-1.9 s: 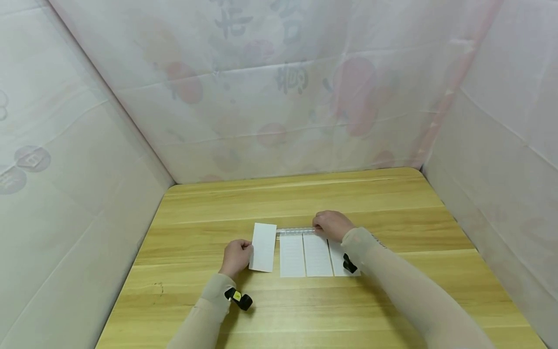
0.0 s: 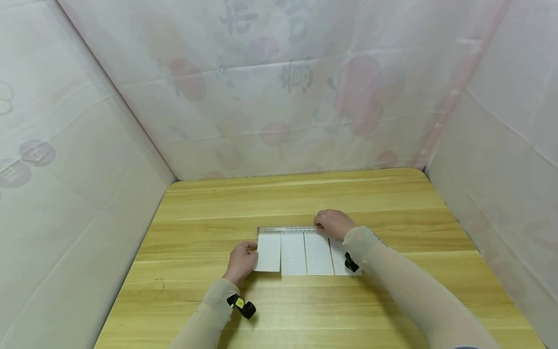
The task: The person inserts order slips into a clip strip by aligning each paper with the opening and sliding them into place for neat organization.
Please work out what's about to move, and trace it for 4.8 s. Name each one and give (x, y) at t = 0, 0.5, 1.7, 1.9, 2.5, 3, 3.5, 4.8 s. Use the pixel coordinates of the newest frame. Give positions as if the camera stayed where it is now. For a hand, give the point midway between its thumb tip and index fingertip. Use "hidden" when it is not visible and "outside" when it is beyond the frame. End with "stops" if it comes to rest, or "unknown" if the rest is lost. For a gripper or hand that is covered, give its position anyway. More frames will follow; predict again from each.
left hand: (265, 251) (264, 250) (264, 248) (264, 247) (269, 244) (281, 257) (281, 257) unknown

